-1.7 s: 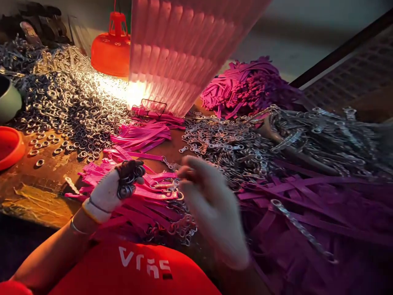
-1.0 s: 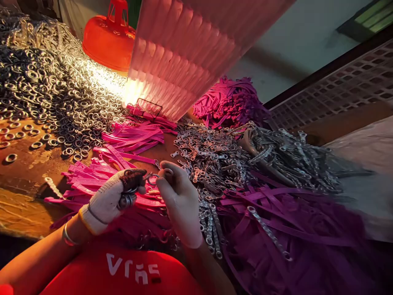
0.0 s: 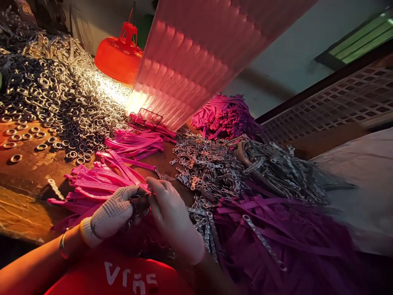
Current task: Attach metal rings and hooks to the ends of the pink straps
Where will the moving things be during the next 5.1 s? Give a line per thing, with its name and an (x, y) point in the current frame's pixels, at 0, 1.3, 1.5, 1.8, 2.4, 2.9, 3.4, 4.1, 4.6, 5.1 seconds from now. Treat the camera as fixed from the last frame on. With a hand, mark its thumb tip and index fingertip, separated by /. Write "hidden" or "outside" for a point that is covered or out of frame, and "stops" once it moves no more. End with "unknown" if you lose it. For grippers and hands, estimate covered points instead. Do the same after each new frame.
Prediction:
bunch of metal rings: (139, 208) (115, 184) (114, 183) (117, 183) (105, 199) (114, 214) (127, 209) (127, 209) (109, 183) (138, 198)
pink strap: hidden (133, 150) (132, 153) (134, 158) (132, 204) (135, 200) (135, 219) (134, 222) (150, 181) hidden
left hand: (147, 201)/(147, 204) (121, 171)/(126, 164) (121, 169)/(125, 161) (128, 166)/(130, 164) (119, 177)/(126, 179) (132, 193)/(126, 200) (138, 205)/(135, 208) (135, 205)/(133, 207) (131, 173)/(137, 165) (151, 180)/(153, 177)
right hand: (152, 195)/(145, 184) (143, 148)/(144, 149) (143, 151)/(145, 153) (143, 148)/(145, 155) (141, 243)/(143, 254) (143, 200)/(135, 189) (143, 200)/(139, 196) (136, 205)/(138, 199) (175, 173)/(176, 173) (173, 168)/(168, 164)

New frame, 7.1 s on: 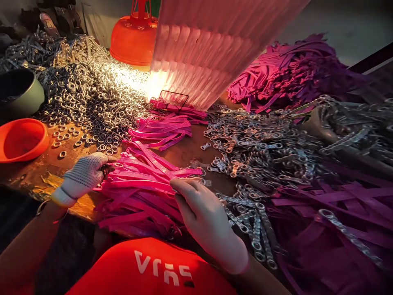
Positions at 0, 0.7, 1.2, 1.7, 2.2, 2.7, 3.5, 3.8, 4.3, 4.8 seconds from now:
bunch of metal rings: (106, 170) (142, 192) (148, 170) (144, 180) (139, 193) (136, 217) (158, 211) (163, 208) (159, 212) (159, 215)
pink strap: hidden hidden hidden (165, 115) (172, 187) (162, 201) (170, 227) (171, 222) (167, 227) (165, 230)
left hand: (110, 167)/(116, 163) (147, 186)/(151, 184) (169, 152)/(162, 158) (172, 106)/(166, 113) (158, 185)/(156, 179) (160, 197)/(160, 191) (169, 206)/(169, 204) (170, 207)/(172, 205) (173, 214)/(167, 217) (174, 215)/(165, 221)
right hand: (178, 192)/(170, 184) (162, 184)/(157, 181) (170, 171)/(173, 176) (167, 191)/(166, 192) (199, 168)/(182, 174) (152, 228)/(145, 231) (187, 213)/(180, 211) (184, 203)/(179, 203) (177, 205)/(173, 206) (175, 215)/(173, 203)

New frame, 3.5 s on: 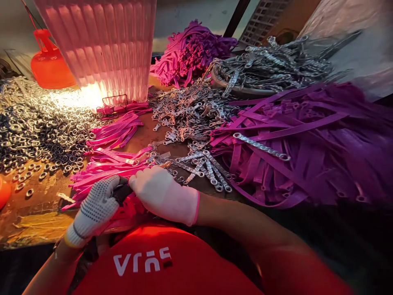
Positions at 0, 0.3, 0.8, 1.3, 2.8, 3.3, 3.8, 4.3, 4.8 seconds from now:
bunch of metal rings: (120, 196) (126, 193) (121, 197) (125, 199) (128, 184) (129, 180) (129, 176) (130, 172) (119, 179)
pink strap: (133, 203) (135, 200) (132, 205) (132, 208) (134, 195) (113, 172) hidden hidden hidden
metal snap hook: hidden hidden hidden hidden hidden hidden (165, 144) (130, 151) (132, 147)
left hand: (126, 188)/(129, 187) (129, 189)/(135, 188) (132, 192)/(130, 197) (135, 193)/(132, 202) (128, 183)/(138, 182) unknown
right hand: (139, 186)/(138, 188) (138, 180)/(138, 183) (134, 185)/(134, 187) (135, 193)/(133, 185) (140, 183)/(145, 178) (137, 176)/(147, 169) (168, 138)/(168, 138) (132, 152)/(125, 151) (131, 152)/(127, 148)

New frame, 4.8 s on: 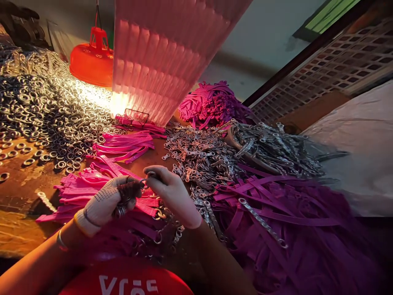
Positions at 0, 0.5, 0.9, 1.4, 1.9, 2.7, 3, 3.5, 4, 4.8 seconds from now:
bunch of metal rings: (123, 205) (123, 201) (122, 198) (132, 151) (140, 148) (125, 191) (128, 191) (126, 195) (125, 198) (123, 204)
metal snap hook: (149, 175) (145, 178) (142, 181) hidden hidden hidden hidden hidden hidden hidden
pink strap: hidden hidden hidden (143, 141) (148, 139) (130, 163) (128, 163) (125, 170) (132, 174) hidden
right hand: (147, 179)/(143, 173) (145, 188)/(138, 179) (140, 184)/(142, 187) (150, 132)/(150, 135) (157, 138)/(151, 140) (145, 179)/(141, 176) (145, 182)/(141, 178) (141, 190)/(141, 185) (155, 180)/(157, 176) (156, 168)/(150, 163)

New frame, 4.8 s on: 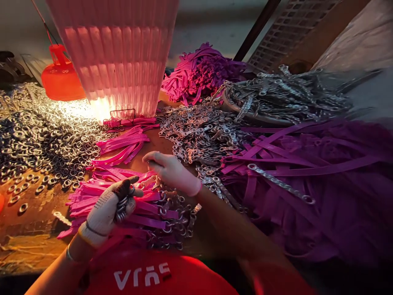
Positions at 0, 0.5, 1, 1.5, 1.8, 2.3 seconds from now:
bunch of metal rings: (123, 207) (122, 214) (112, 201) (108, 191) (115, 187) (84, 195)
metal snap hook: (149, 166) (135, 184) (126, 182) hidden hidden hidden
pink strap: hidden hidden hidden (128, 153) (120, 159) (113, 221)
left hand: (130, 183)/(136, 179) (129, 192)/(132, 199) (119, 180)/(117, 182) (115, 171)/(118, 166) (119, 169)/(121, 166) (92, 176)/(97, 169)
right hand: (147, 164)/(142, 161) (132, 190)/(125, 183) (121, 185)/(129, 182) (142, 144)/(143, 146) (133, 167)/(134, 172) (136, 267)/(137, 268)

